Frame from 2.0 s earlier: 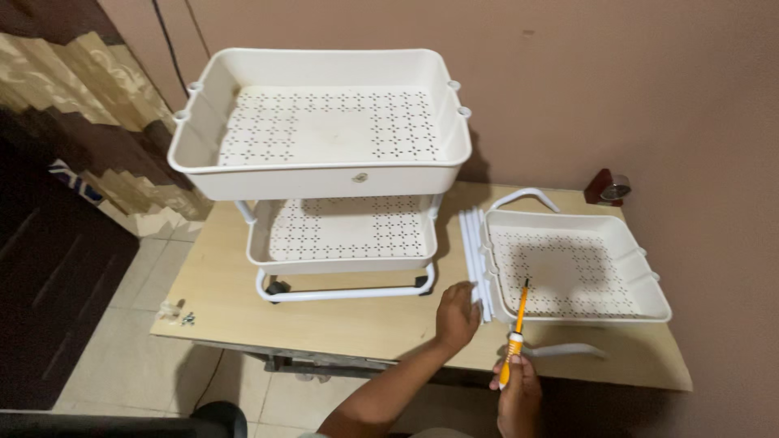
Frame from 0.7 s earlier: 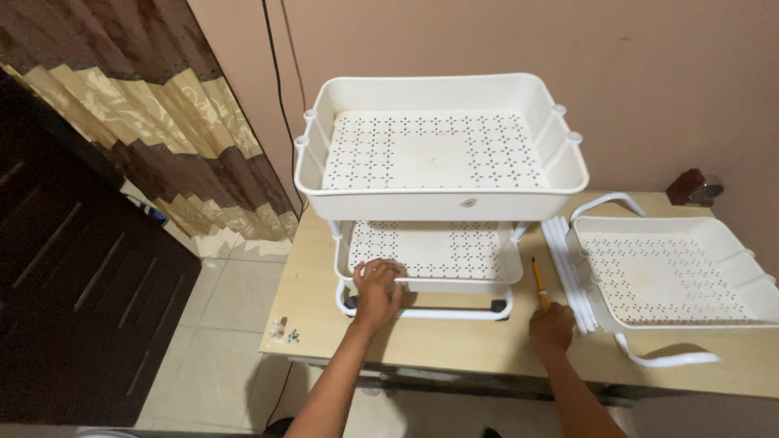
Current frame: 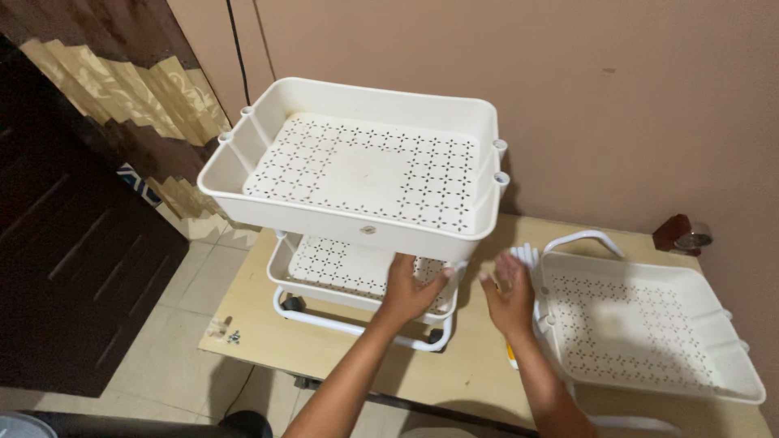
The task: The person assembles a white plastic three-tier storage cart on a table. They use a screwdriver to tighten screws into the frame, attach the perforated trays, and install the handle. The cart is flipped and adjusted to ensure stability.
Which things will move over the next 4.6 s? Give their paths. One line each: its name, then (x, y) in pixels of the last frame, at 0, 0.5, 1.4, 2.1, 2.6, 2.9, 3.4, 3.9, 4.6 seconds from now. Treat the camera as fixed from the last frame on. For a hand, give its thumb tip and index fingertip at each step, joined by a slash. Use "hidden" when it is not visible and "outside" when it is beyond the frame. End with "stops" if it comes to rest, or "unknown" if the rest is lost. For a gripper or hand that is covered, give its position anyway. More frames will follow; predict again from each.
orange and white screwdriver: (510, 350) (510, 350) (510, 350) (510, 350) (510, 350) (510, 350) (510, 350) (497, 340) (470, 405)
left hand: (450, 271)/(432, 242) (438, 223)/(403, 204) (440, 223)/(406, 205) (426, 228)/(400, 217) (490, 215)/(458, 243) (493, 218)/(462, 251) (495, 228)/(467, 246) (458, 323)/(452, 309) (456, 342)/(464, 337)
right hand: (485, 276)/(505, 256) (495, 204)/(484, 185) (485, 196)/(468, 185) (457, 229)/(446, 223) (456, 221)/(445, 223) (454, 229)/(449, 226) (477, 305)/(493, 288) (484, 344)/(488, 331) (461, 388)/(448, 370)

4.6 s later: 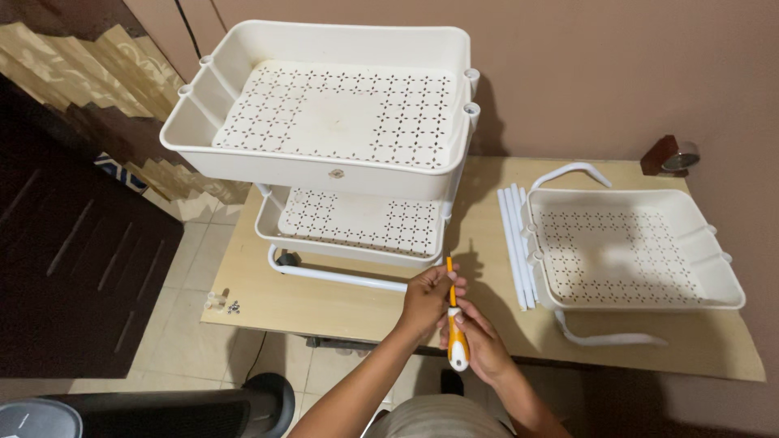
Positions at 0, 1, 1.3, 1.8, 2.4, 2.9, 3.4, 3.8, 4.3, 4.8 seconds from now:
white two-tier cart: (335, 164) (331, 164) (332, 164) (332, 165) (332, 164) (333, 164) (352, 156) stops
orange and white screwdriver: (454, 316) (453, 275) (451, 272) (456, 271) (455, 265) (451, 275) (463, 255) (442, 248) (434, 270) (428, 347)
left hand: (450, 276)/(458, 271) (424, 265)/(418, 255) (423, 265)/(418, 256) (425, 264)/(419, 254) (423, 266)/(417, 257) (424, 266)/(419, 255) (454, 324)/(430, 306) (441, 311)/(430, 313) (422, 305)/(440, 315) (448, 312)/(419, 304)
right hand: (459, 318)/(446, 304) (441, 299)/(431, 292) (440, 299)/(430, 292) (443, 297)/(432, 292) (441, 294)/(428, 288) (425, 301)/(430, 296) (430, 292)/(431, 290) (442, 291)/(427, 288) (437, 290)/(425, 290) (433, 289)/(433, 288)

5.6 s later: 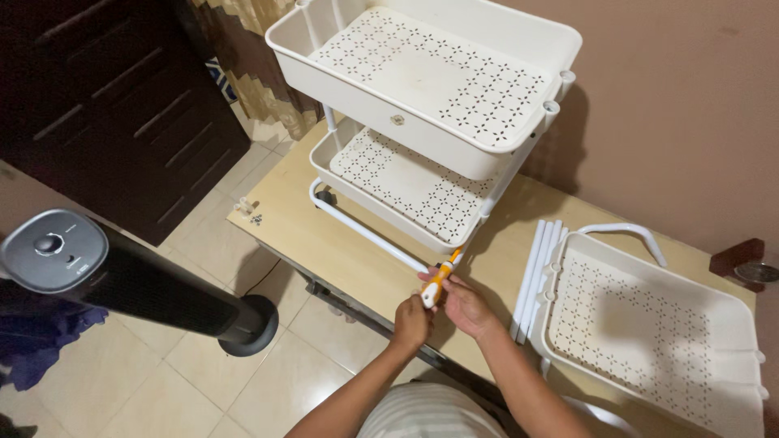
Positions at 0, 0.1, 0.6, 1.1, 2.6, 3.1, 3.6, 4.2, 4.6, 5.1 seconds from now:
left hand: (415, 289)/(431, 311) (416, 294)/(435, 312) (447, 314)/(430, 288) (447, 311)/(438, 289) (446, 309)/(437, 289) (439, 300)/(432, 280) (426, 289)/(442, 297) (445, 307)/(427, 280) (439, 308)/(428, 288) (435, 307)/(423, 290)
right hand: (446, 280)/(431, 271) (446, 280)/(434, 274) (452, 285)/(438, 279) (454, 284)/(440, 276) (453, 282)/(439, 273) (455, 277)/(442, 268) (447, 272)/(446, 272) (444, 271)/(447, 273) (471, 266)/(473, 261) (482, 236)/(481, 224)

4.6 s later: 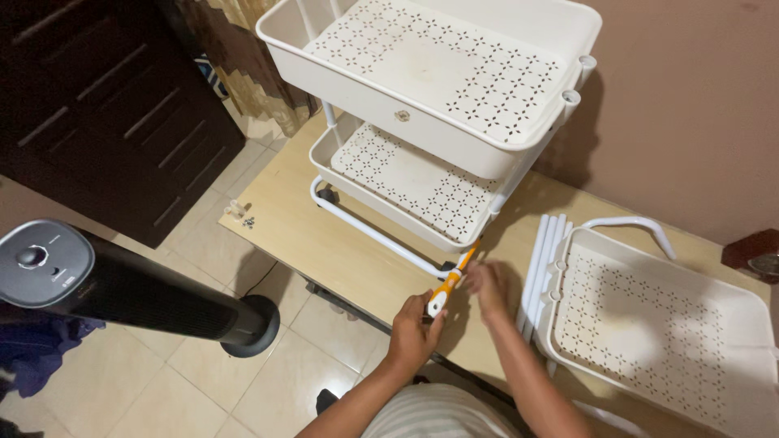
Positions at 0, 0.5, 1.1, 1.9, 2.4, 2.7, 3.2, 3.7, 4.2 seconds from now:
left hand: (443, 312)/(431, 291) (438, 311)/(426, 292) (445, 308)/(433, 290) (448, 312)/(437, 296) (421, 287)/(444, 301) (442, 287)/(439, 288) (424, 279)/(448, 294) (435, 281)/(442, 300) (438, 285)/(442, 295)
right hand: (474, 265)/(476, 259) (485, 233)/(484, 221) (486, 232)/(484, 224) (485, 231)/(482, 224) (485, 232)/(483, 223) (485, 233)/(483, 223) (485, 233)/(483, 221) (487, 230)/(483, 229) (486, 227)/(482, 226)

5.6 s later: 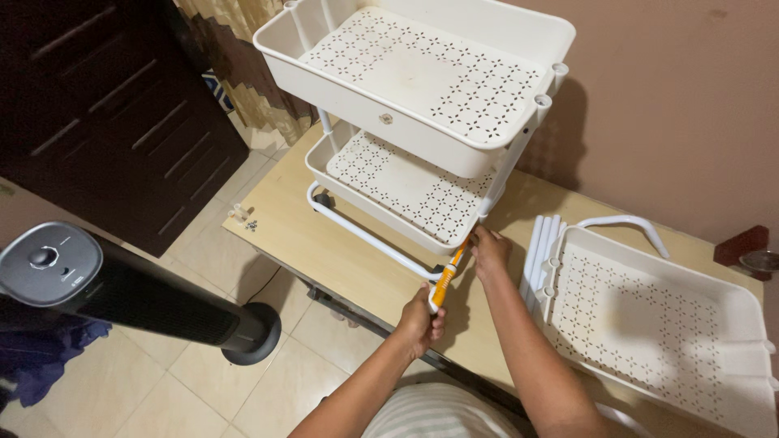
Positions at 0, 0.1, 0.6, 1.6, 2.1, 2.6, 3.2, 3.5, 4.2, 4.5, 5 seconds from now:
orange and white screwdriver: (449, 271) (448, 271) (450, 273) (451, 273) (450, 278) (448, 289) (441, 312) (412, 328) (332, 325) (309, 317) (334, 327)
left hand: (424, 284)/(439, 299) (441, 288)/(431, 294) (429, 285)/(446, 303) (431, 281)/(450, 299) (433, 290)/(446, 306) (429, 296)/(444, 318) (427, 326)/(417, 330) (381, 322)/(381, 295) (304, 306)/(310, 304) (284, 288)/(291, 286) (239, 232)/(240, 231)
right hand: (477, 227)/(475, 227) (477, 228)/(474, 227) (479, 227)/(476, 227) (477, 225)/(476, 227) (479, 230)/(476, 231) (484, 235)/(479, 237) (450, 295)/(445, 294) (404, 302)/(401, 306) (312, 311)/(312, 314) (295, 298)/(295, 301) (325, 301)/(325, 308)

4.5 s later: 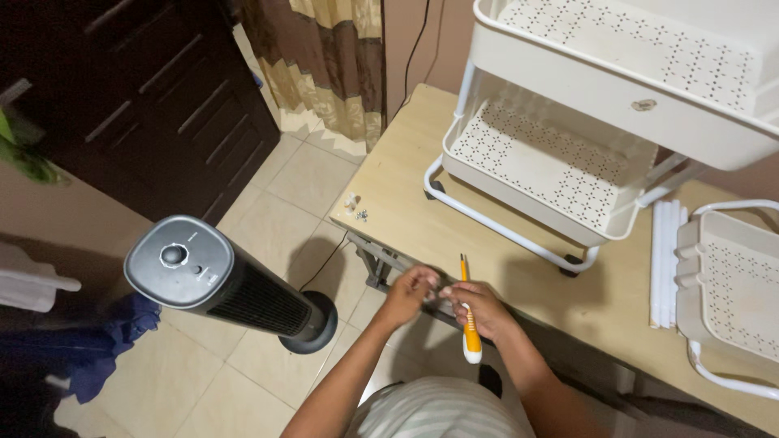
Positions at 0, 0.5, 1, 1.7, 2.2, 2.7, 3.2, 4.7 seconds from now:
white two-tier cart: (596, 100) (596, 100) (596, 100) (596, 100) (605, 102) (580, 115) (610, 125) (621, 133)
orange and white screwdriver: (467, 311) (480, 320) (479, 322) (484, 326) (594, 293) (602, 265) (649, 248) (454, 248)
left hand: (429, 282)/(435, 280) (365, 225)/(364, 224) (365, 225)/(362, 222) (391, 217)/(380, 205) (461, 142)/(447, 112) (445, 164)/(445, 142) (478, 199)/(467, 173) (450, 199)/(451, 182)
right hand: (449, 292)/(446, 296) (467, 294)/(462, 301) (466, 299)/(459, 306) (472, 312)/(469, 308) (594, 268)/(614, 260) (606, 235)/(600, 238) (652, 221)/(648, 222) (455, 250)/(449, 249)

